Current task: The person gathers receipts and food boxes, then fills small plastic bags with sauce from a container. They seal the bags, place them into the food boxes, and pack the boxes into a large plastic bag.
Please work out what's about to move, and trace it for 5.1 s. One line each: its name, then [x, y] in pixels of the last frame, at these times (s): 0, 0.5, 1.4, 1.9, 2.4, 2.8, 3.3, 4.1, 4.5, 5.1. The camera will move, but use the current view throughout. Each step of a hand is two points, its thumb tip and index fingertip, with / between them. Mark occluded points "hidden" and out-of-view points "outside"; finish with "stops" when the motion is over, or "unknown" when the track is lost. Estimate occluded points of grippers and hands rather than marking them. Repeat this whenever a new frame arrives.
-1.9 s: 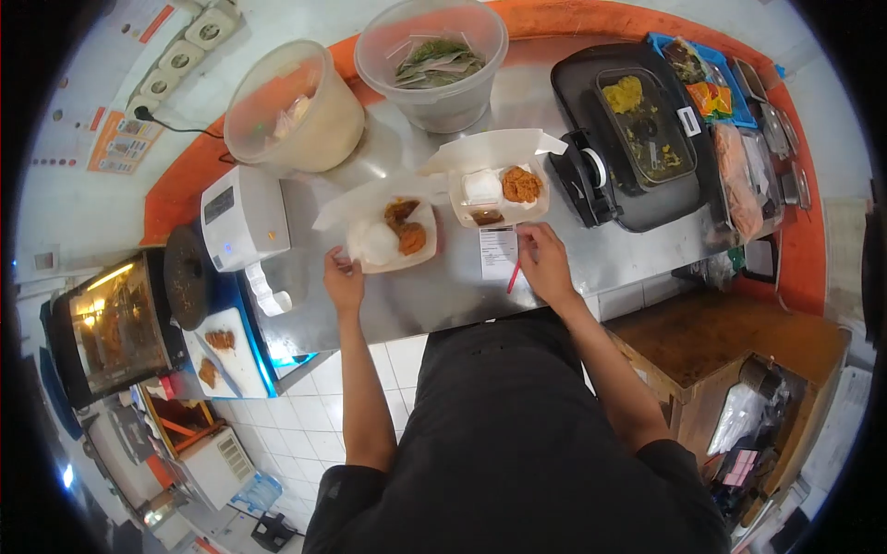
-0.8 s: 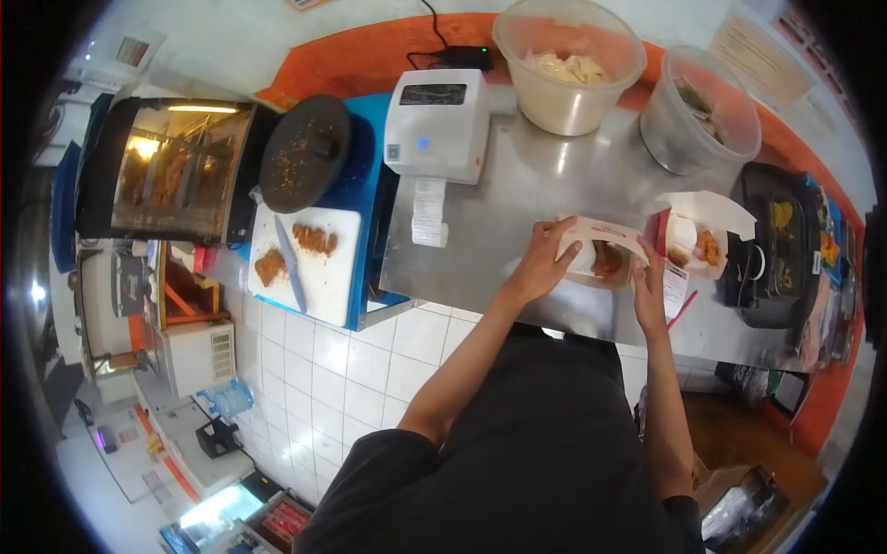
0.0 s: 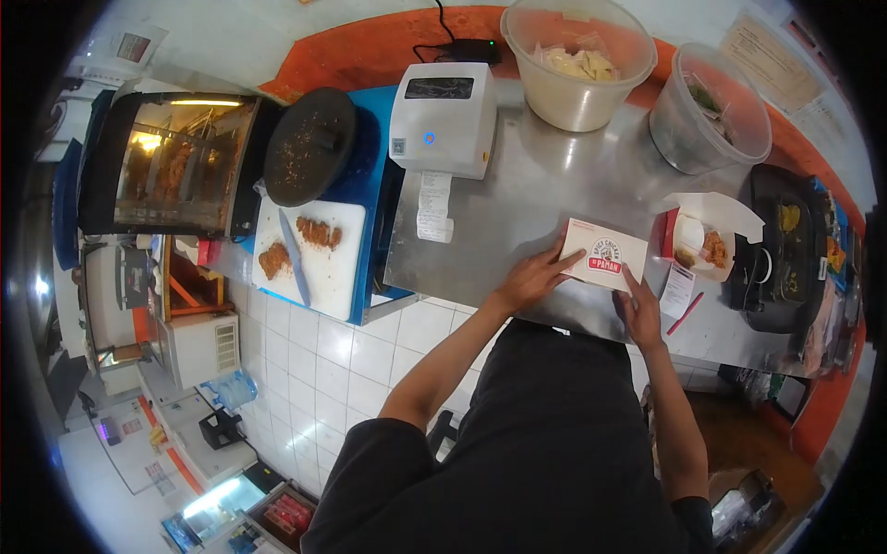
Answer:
strip of printed labels: [435, 208] [435, 208] [435, 208] [438, 222] [440, 230] [442, 204] [445, 200] [431, 201] stops
small printed sticker label: hidden hidden hidden hidden hidden hidden [436, 240] [616, 287] [604, 286] hidden
left hand: [571, 282]/[584, 250] [584, 281]/[607, 248] [565, 260]/[543, 225] [443, 258]/[410, 229] [436, 272]/[412, 245] [434, 247]/[430, 232] [433, 230]/[436, 218] [584, 301]/[597, 266] [595, 276]/[618, 253] [609, 271]/[614, 251]
right hand: [620, 296]/[624, 267] [620, 296]/[623, 271] [633, 292]/[632, 282] [525, 277]/[522, 262] [446, 258]/[448, 256] [441, 247]/[439, 237] [446, 238]/[440, 227] [616, 294]/[610, 299] [611, 285]/[611, 294] [643, 295]/[644, 296]

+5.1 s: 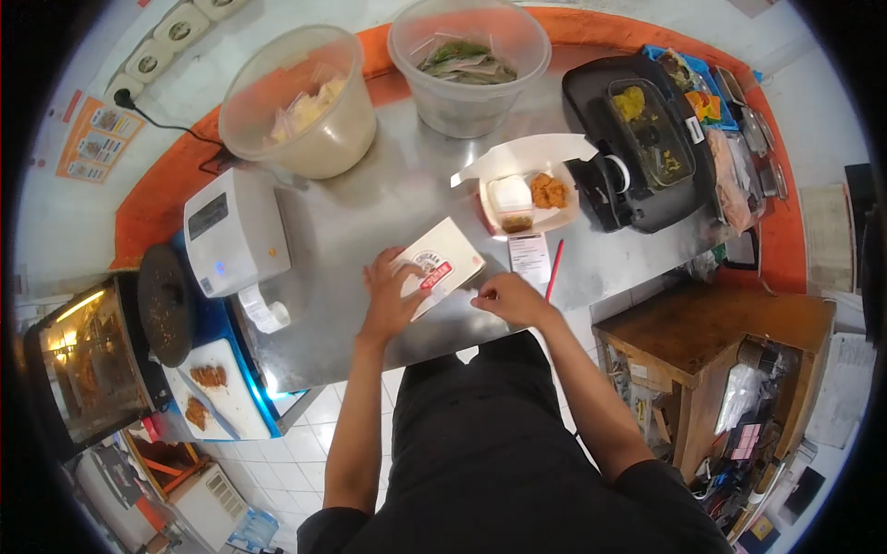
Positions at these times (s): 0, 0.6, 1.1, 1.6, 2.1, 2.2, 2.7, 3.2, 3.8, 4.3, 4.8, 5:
cream and red chicken meal box: [528, 193] [527, 200] [534, 205] [540, 212] stops
strip of printed labels: [263, 309] [263, 309] [263, 309] [263, 309] [263, 309] [263, 309] [263, 309] [263, 309] [272, 324] [272, 329] [267, 315] [264, 316]
left hand: [429, 291]/[422, 270] [527, 246]/[521, 210] [539, 229]/[519, 194] [554, 259]/[512, 206] [527, 256]/[521, 220] [522, 259]/[519, 222] [551, 243]/[551, 202] [336, 297]/[295, 295] [277, 357]/[249, 342] [274, 370]/[262, 354] [261, 359]/[252, 351] [251, 346]/[240, 337]
right hand: [477, 293]/[484, 290] [567, 229]/[556, 189] [573, 216]/[568, 182] [576, 237]/[578, 185] [578, 238]/[565, 211] [575, 237]/[563, 211] [578, 236]/[569, 214] [589, 236]/[584, 218] [288, 349]/[283, 331] [277, 352]/[281, 347] [264, 331]/[267, 329] [267, 334]/[268, 332]

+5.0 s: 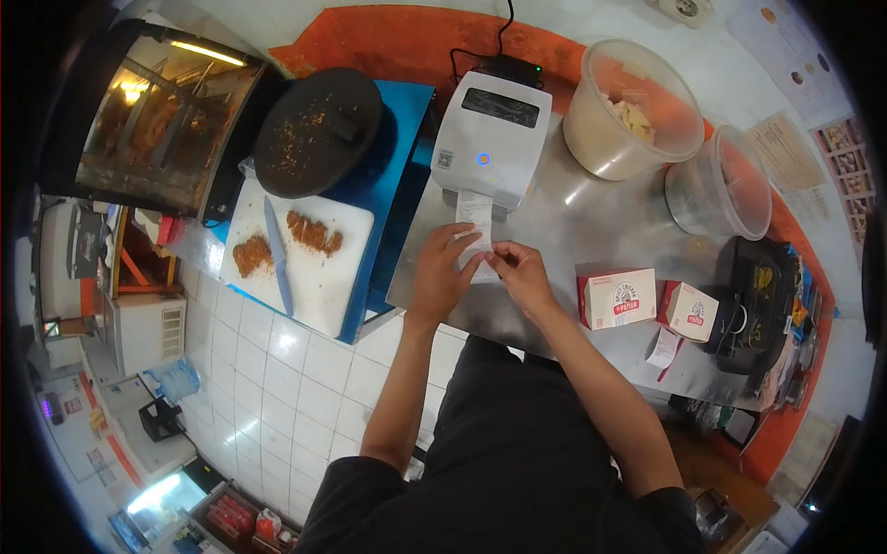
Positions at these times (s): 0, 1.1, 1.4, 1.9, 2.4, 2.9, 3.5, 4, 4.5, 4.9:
strip of printed labels: [475, 233] [464, 211] [464, 211] [461, 212] [463, 216] [468, 224] [467, 207] stops
small printed sticker label: hidden hidden hidden hidden hidden [463, 247] [588, 304] [703, 355] [687, 331] [689, 327]
left hand: [478, 256]/[476, 239] [501, 260]/[502, 257] [586, 324]/[594, 321] [457, 235]/[429, 194] [445, 246]/[425, 215] [427, 276]/[418, 253] [520, 280]/[527, 257] [682, 336]/[703, 311] stops
right hand: [487, 255]/[484, 253] [552, 271]/[532, 278] [615, 314]/[603, 314] [597, 328]/[589, 326] [499, 283]/[507, 273] [466, 261]/[474, 264] [597, 316]/[593, 323] [698, 363]/[692, 367] [689, 329]/[678, 340] [686, 331]/[679, 337]

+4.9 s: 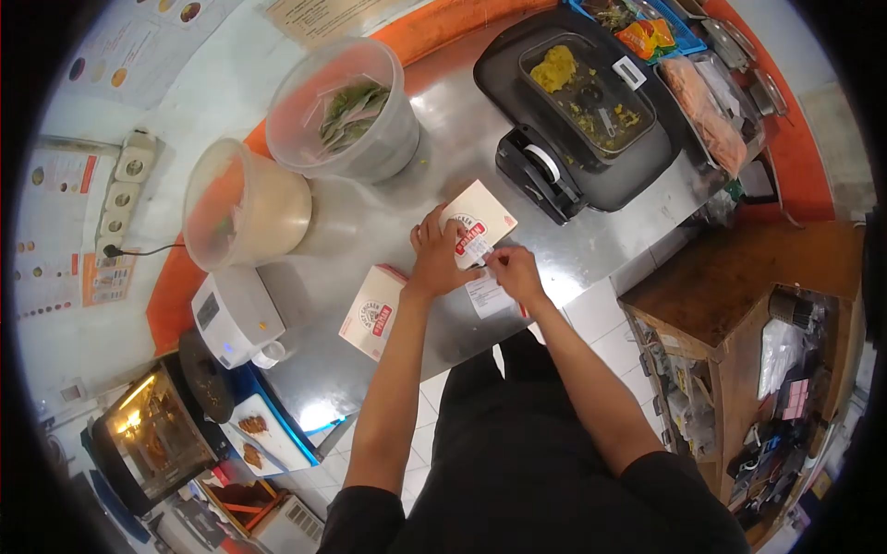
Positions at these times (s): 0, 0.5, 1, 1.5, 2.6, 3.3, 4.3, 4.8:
cream and red chicken meal box: [470, 224] [472, 225] [413, 246] [326, 287] [371, 318] [655, 376] [758, 422] [759, 422]
white order receipt: [488, 295] [488, 295] [479, 302] [410, 313] [407, 331] hidden hidden hidden
small printed sticker label: [478, 252] [480, 247] [423, 270] [334, 313] [382, 334] [647, 395] [756, 428] [756, 428]
bundle of small white plastic bags: hidden hidden hidden hidden hidden [808, 399] [795, 371] [789, 370]
left hand: [477, 262]/[461, 234] [480, 257]/[459, 232] [430, 288]/[384, 249] [353, 325]/[298, 300] [345, 345]/[328, 329] [642, 368]/[635, 357] [788, 338]/[789, 334] [782, 350]/[786, 337]
right hand: [484, 255]/[490, 264] [493, 285]/[504, 279] [496, 293]/[489, 282] [423, 302]/[413, 294] [406, 287]/[403, 275] [685, 403]/[696, 369] [751, 444]/[745, 437] [732, 458]/[725, 453]

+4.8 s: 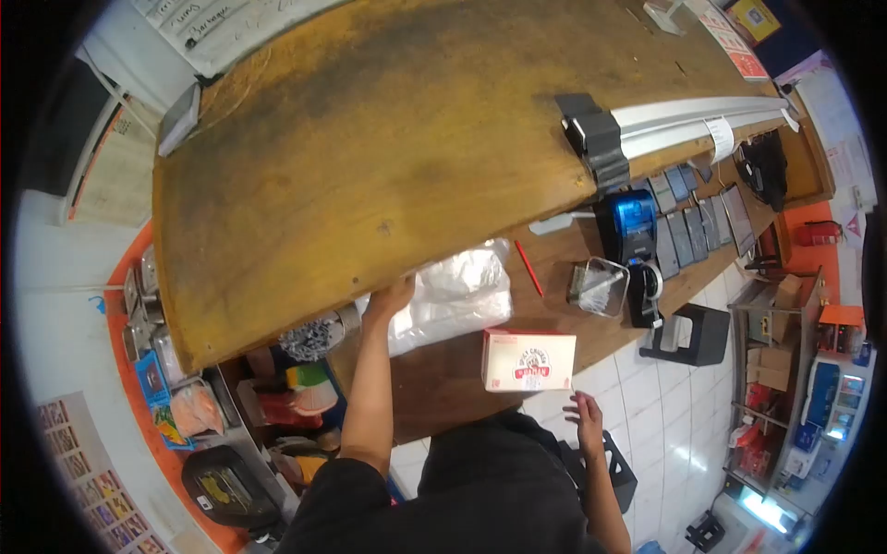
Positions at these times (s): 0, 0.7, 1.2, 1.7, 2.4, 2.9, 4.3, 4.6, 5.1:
bundle of small white plastic bags: [455, 274] [529, 268] [546, 251] stops
large clear plastic bag: hidden hidden [452, 284] [439, 279] [520, 391] [626, 524] [501, 519] [438, 517] [404, 474]
left hand: [425, 277]/[410, 253] [511, 265]/[500, 249] [478, 264]/[485, 253] [421, 267]/[416, 258] [525, 408]/[502, 418] outside/[601, 525] [414, 518]/[394, 525] [416, 521]/[360, 498] [362, 486]/[353, 471]
right hand: [582, 397]/[575, 392] [583, 413]/[579, 407] [585, 433]/[581, 428] [582, 426]/[578, 421] [606, 427]/[596, 415] [673, 497]/[633, 485] [573, 489]/[608, 485] [453, 521]/[450, 510] [447, 485]/[436, 474]

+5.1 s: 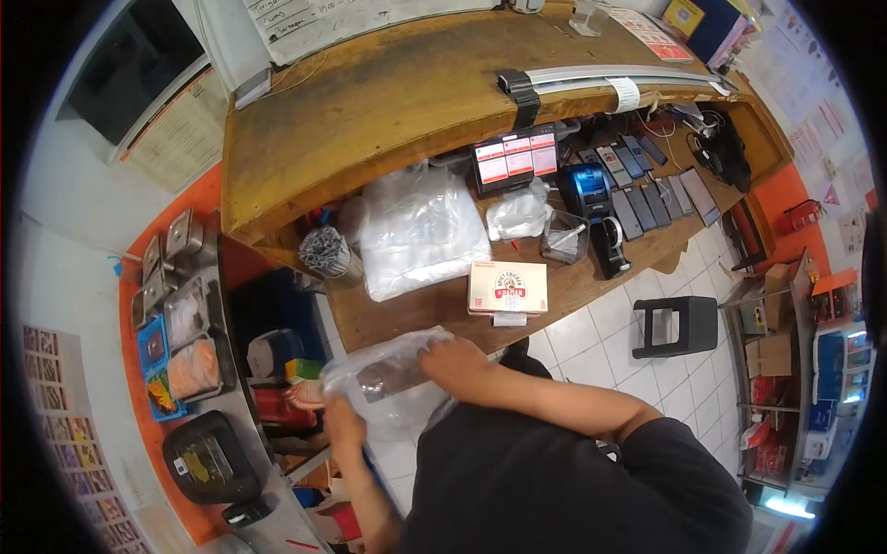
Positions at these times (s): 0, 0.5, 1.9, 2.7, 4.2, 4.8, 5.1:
cream and red chicken meal box: hidden hidden [499, 291] [497, 290] [420, 359] [420, 345] [420, 324]
cream and red chicken meal box: [507, 288] [507, 288] [428, 353] [421, 340] hidden hidden hidden
white order receipt: [510, 319] [510, 319] [510, 319] [507, 311] [407, 382] [415, 357] [419, 335]
large clear plastic bag: [391, 378] [411, 369] [420, 352] [410, 349] [414, 363] [411, 351] [419, 331]
left hand: [348, 410]/[341, 393] [364, 421]/[349, 398] [390, 397]/[369, 356] [372, 391]/[357, 357] [384, 414]/[358, 369] [346, 403]/[340, 374] [361, 374]/[354, 359]
right hand: [432, 370]/[421, 357] [443, 385]/[431, 375] [432, 373]/[397, 343] [513, 305]/[511, 295] [431, 378]/[384, 354] [471, 339]/[478, 333] [450, 274]/[444, 271]

